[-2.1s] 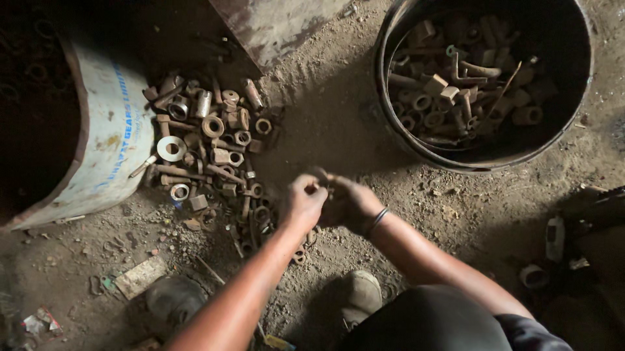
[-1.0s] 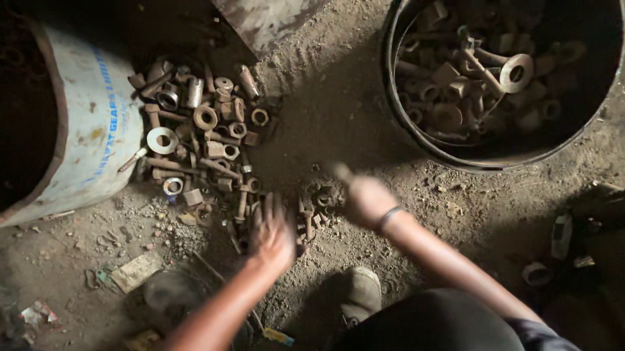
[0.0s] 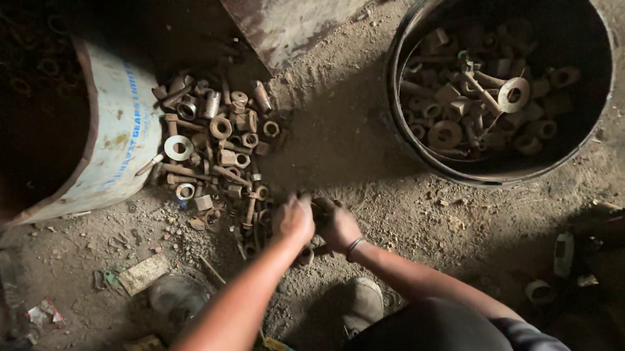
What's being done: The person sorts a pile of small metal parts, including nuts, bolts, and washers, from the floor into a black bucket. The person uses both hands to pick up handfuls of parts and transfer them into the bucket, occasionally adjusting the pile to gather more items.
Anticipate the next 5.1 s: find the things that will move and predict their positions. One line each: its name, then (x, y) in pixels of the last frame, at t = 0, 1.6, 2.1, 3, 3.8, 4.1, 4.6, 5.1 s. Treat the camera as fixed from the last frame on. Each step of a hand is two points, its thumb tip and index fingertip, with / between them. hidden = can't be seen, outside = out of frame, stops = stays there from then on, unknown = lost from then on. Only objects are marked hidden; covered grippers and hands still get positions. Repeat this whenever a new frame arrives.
handful of rusty nuts, bolts and washers: hidden hidden hidden (265, 202) (277, 212) (281, 203) (288, 197) (221, 124)
left hand: (304, 203)/(295, 194) (325, 247)/(317, 226) (313, 232)/(315, 227) (283, 222)/(227, 192) (286, 223)/(263, 202) (285, 204)/(282, 199) (296, 200)/(292, 192) (232, 157)/(193, 135)
right hand: (314, 225)/(314, 200) (361, 193)/(355, 175) (339, 239)/(333, 225) (297, 180)/(285, 172) (286, 211)/(290, 192) (277, 196)/(283, 194) (281, 184)/(284, 190) (264, 150)/(260, 139)

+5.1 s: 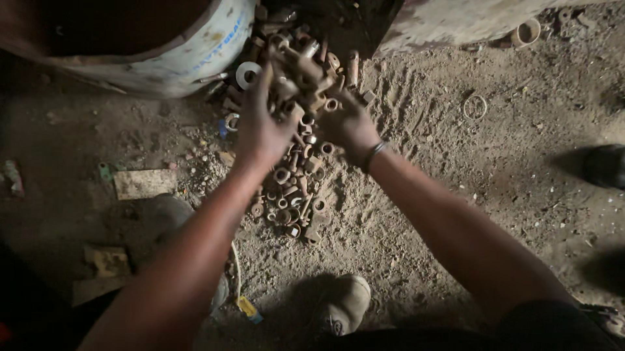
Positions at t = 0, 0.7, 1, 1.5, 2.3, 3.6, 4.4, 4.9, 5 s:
handful of rusty nuts, bolts and washers: (296, 190) (308, 202) (314, 194) (322, 181) (315, 134) hidden hidden hidden hidden
left hand: (295, 115)/(276, 75) (302, 197)/(283, 163) (313, 193)/(300, 176) (305, 172)/(316, 167) (317, 163)/(303, 135) (293, 128)/(276, 102) (288, 227)/(289, 213) (268, 237)/(271, 220) (270, 243)/(273, 226)
right hand: (319, 125)/(317, 113) (315, 237)/(319, 195) (312, 209)/(318, 183) (312, 194)/(329, 160) (324, 150)/(330, 138) (340, 140)/(340, 129) (313, 216)/(300, 205) (346, 199)/(345, 202) (346, 181)/(346, 186)

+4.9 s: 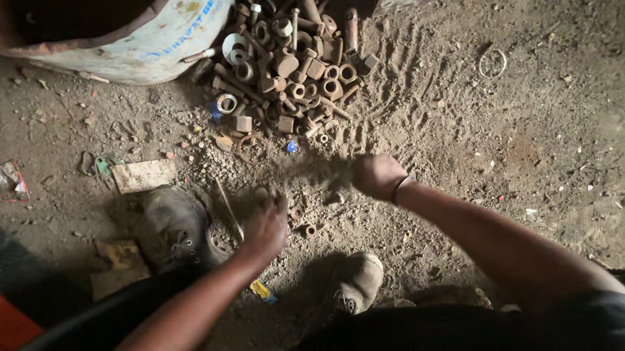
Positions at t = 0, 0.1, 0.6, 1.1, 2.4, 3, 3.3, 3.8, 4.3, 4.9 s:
left hand: (276, 218)/(277, 199) (278, 223)/(280, 206) (292, 140)/(292, 135) (311, 234)/(311, 204) (275, 173)/(267, 150) (259, 197)/(258, 183) (261, 137)/(257, 143) (249, 136)/(235, 106) (250, 86)/(239, 78) (365, 92)/(392, 65)
right hand: (354, 173)/(353, 177) (354, 155)/(354, 160) (322, 126)/(318, 111) (337, 196)/(329, 189) (343, 157)/(341, 148) (334, 158)/(349, 172) (337, 169)/(353, 181) (341, 164)/(344, 167) (342, 157)/(348, 167) (449, 68)/(453, 65)

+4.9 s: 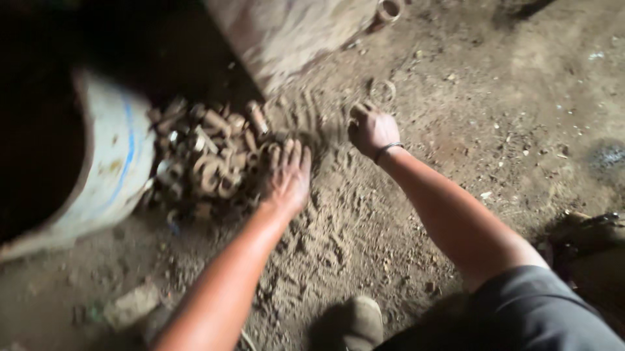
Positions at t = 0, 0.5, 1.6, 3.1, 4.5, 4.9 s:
short metal sleeve: (389, 10) (389, 10) (326, 98) (285, 138) stops
left hand: (292, 174)/(304, 142) (321, 131)/(329, 99) (326, 135)/(326, 113) (316, 141)/(324, 110) (310, 140)/(322, 113) (315, 140)/(323, 116)
right hand: (352, 123)/(354, 119) (391, 43)/(412, 6) (328, 88)/(335, 66) (408, 25)/(406, 27) (398, 31)/(406, 20) (385, 42)/(375, 24)

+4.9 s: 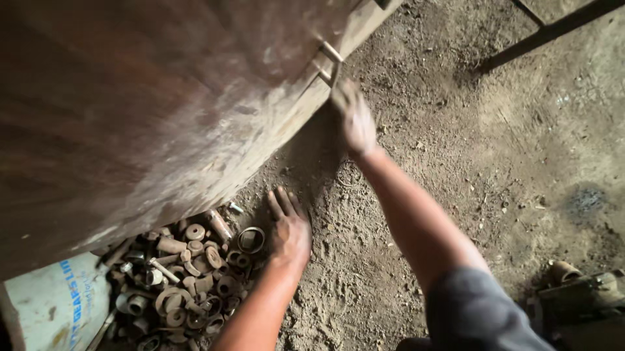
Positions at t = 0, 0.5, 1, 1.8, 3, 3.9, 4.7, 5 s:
pile of rusty nuts, bolts and washers: (183, 281) (183, 281) (183, 281) (183, 281) (175, 298) (218, 270) (231, 268) (218, 276)
short metal sleeve: (251, 240) (251, 240) (251, 240) (251, 240) (251, 240) (251, 240) (257, 251) (236, 270)
left hand: (285, 226)/(290, 195) (279, 217)/(287, 181) (283, 207)/(289, 178) (295, 226)/(289, 179) (122, 263)/(114, 249) (193, 201)/(189, 184) (225, 219)/(236, 195) (214, 248)/(236, 230)
right hand: (344, 103)/(330, 84) (364, 89)/(386, 66) (348, 102)/(342, 70) (301, 187)/(303, 157) (186, 279)/(191, 251) (300, 253)/(329, 225) (239, 281)/(261, 231) (219, 299)/(250, 252)

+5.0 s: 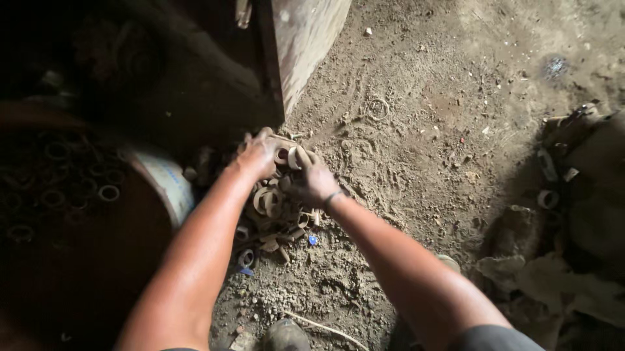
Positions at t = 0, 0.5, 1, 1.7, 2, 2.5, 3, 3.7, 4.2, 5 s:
pile of rusty nuts, bolts and washers: (273, 193) (255, 185) (254, 178) (247, 178) (232, 191) (240, 186) (260, 166) (250, 178) (251, 170) (251, 181)
short metal sleeve: (295, 157) (292, 172) (288, 189) (288, 189) (288, 189) (288, 189) hidden hidden hidden hidden
left hand: (268, 161)/(281, 144) (272, 182)/(273, 172) (266, 203)/(272, 183) (274, 197)/(284, 170) (264, 184)/(272, 182) (282, 202)/(291, 189) (255, 188)/(259, 171) (250, 189)/(245, 178) (257, 184)/(257, 174) (254, 194)/(252, 190)
right hand: (287, 185)/(301, 145) (309, 206)/(305, 186) (306, 230)/(305, 210) (304, 193)/(302, 191) (270, 178)/(271, 150) (295, 178)/(289, 179) (288, 215)/(291, 184) (303, 237)/(306, 213) (313, 225)/(312, 214) (290, 264)/(295, 266)

